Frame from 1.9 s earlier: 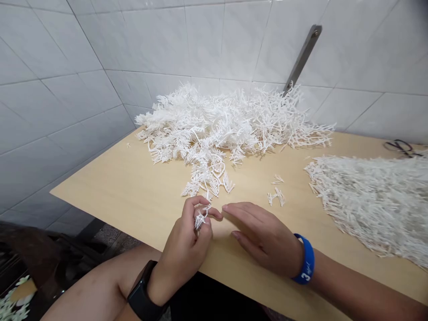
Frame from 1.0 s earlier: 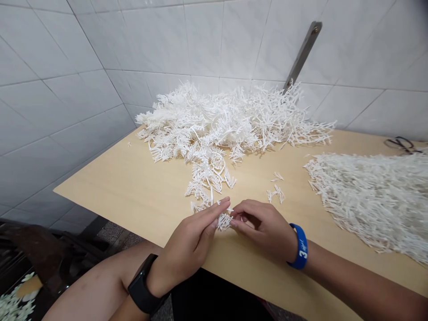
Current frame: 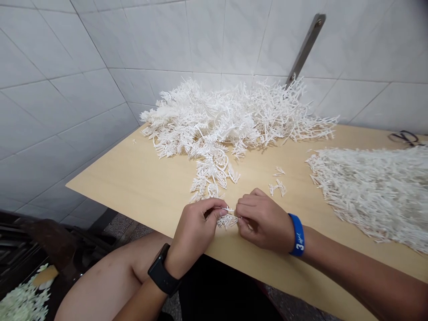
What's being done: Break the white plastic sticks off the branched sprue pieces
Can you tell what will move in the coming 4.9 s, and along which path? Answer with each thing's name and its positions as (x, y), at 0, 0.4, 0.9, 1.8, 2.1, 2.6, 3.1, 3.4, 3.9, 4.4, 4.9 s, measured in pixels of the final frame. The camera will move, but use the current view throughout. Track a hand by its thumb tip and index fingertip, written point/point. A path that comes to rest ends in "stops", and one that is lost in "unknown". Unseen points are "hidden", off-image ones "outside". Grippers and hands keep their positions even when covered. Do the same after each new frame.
white branched plastic sprue piece: (226, 218) (224, 216) (226, 212) (231, 210) (229, 210) (227, 211) (217, 209) (217, 211) (222, 218) (219, 220) (222, 215)
left hand: (223, 210)/(228, 212) (222, 209)/(226, 209) (217, 211)/(228, 201) (218, 213)/(230, 198) (220, 212)/(228, 205) (224, 215)/(215, 224) (220, 214)/(227, 217) (221, 214)/(230, 216) (227, 217)/(232, 218) (222, 220)/(229, 219) (222, 216)/(227, 223)
right hand: (242, 221)/(246, 227) (238, 215)/(241, 223) (229, 223)/(227, 212) (235, 209)/(234, 218) (236, 210)/(234, 218) (237, 207)/(233, 213) (228, 224)/(231, 216) (228, 220)/(232, 214) (228, 221)/(232, 217) (230, 227)/(233, 225) (231, 213)/(233, 216)

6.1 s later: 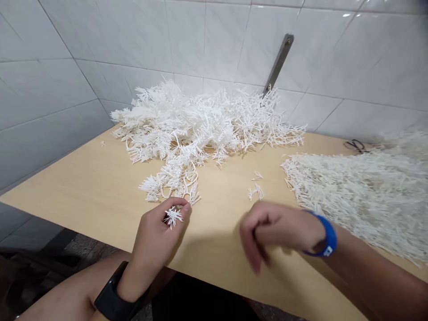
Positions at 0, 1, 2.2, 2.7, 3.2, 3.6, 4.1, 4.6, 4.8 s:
white branched plastic sprue piece: (173, 215) (193, 221) (205, 221) (206, 223) (206, 222) (204, 227) (204, 229) (206, 226) (206, 221)
left hand: (188, 207)/(186, 209) (193, 222)/(203, 208) (196, 222)/(201, 225) (195, 225)/(204, 226) (196, 226)/(203, 228) (193, 228)/(205, 230) (198, 231)/(212, 226) (194, 228)/(207, 211) (198, 225)/(203, 216)
right hand: (252, 242)/(254, 263) (223, 216)/(213, 214) (217, 221)/(220, 232) (219, 220)/(221, 230) (219, 219)/(221, 228) (216, 227)/(216, 237) (217, 224)/(217, 232) (219, 222)/(219, 232) (222, 217)/(222, 227)

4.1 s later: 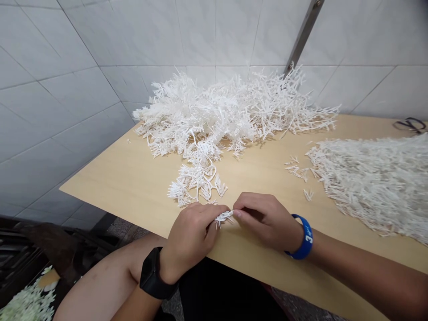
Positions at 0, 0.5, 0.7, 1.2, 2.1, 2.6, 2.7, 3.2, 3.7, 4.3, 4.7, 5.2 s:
left hand: (217, 219)/(230, 214) (213, 216)/(226, 201) (217, 213)/(221, 205) (215, 212)/(218, 205) (217, 211)/(219, 213) (218, 212)/(221, 211) (218, 212)/(220, 212) (220, 214)/(222, 208) (218, 215)/(222, 218) (217, 213)/(223, 200) (220, 214)/(225, 216) (217, 213)/(221, 222)

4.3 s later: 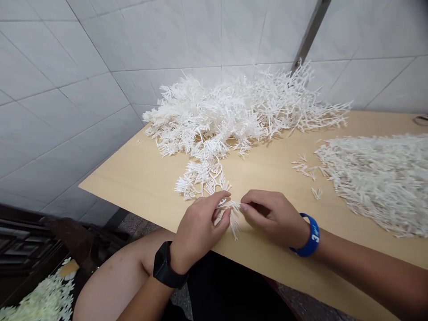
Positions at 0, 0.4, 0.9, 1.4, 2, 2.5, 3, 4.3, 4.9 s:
white branched plastic sprue piece: (230, 207) (233, 210) (232, 212) (234, 213) (235, 213) (235, 211) (240, 214) (200, 186) (230, 213)
left hand: (224, 210)/(230, 198) (227, 211)/(232, 213) (224, 210)/(228, 219) (226, 207)/(235, 206) (227, 209)/(232, 216) (229, 205)/(231, 211) (235, 209)/(239, 213) (199, 186)/(204, 181) (220, 194)/(233, 178)
right hand: (244, 206)/(243, 214) (243, 209)/(243, 217) (239, 213)/(240, 222) (242, 213)/(243, 222) (243, 212)/(243, 222) (244, 209)/(246, 221) (240, 209)/(246, 220) (290, 162)/(291, 148) (231, 232)/(227, 210)

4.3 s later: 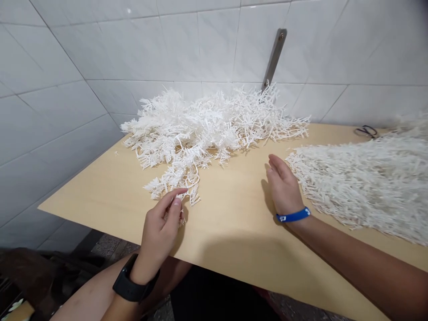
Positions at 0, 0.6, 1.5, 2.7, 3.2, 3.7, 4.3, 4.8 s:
white branched plastic sprue piece: (182, 198) (211, 224) (204, 219) (213, 229) (202, 220) (207, 216) (211, 223) (215, 231)
left hand: (180, 199)/(186, 193) (200, 206)/(212, 189) (210, 218)/(208, 229) (220, 228)/(218, 232) (207, 216)/(208, 224) (207, 216)/(212, 218) (208, 223)/(214, 226) (212, 237)/(218, 237)
right hand: (264, 170)/(264, 157) (212, 243)/(209, 221) (234, 209)/(248, 227) (225, 218)/(233, 235) (248, 192)/(233, 182) (262, 180)/(257, 166) (214, 232)/(214, 194) (213, 247)/(212, 226)

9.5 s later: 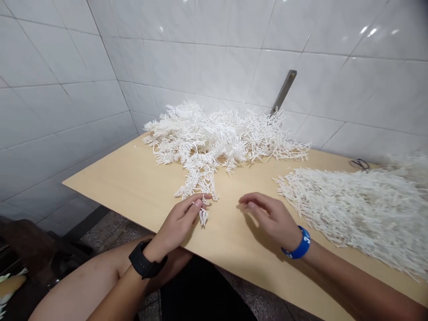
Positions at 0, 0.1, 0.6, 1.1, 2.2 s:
white branched plastic sprue piece: (203, 210) (202, 210) (207, 210) (205, 214) (194, 198)
left hand: (202, 200)/(210, 199) (199, 200)/(209, 196) (204, 208)/(215, 194) (205, 206)/(206, 216) (192, 199)/(196, 184)
right hand: (249, 204)/(242, 203) (228, 211)/(224, 215) (197, 219)/(203, 224) (203, 218)/(213, 238) (238, 211)/(230, 194)

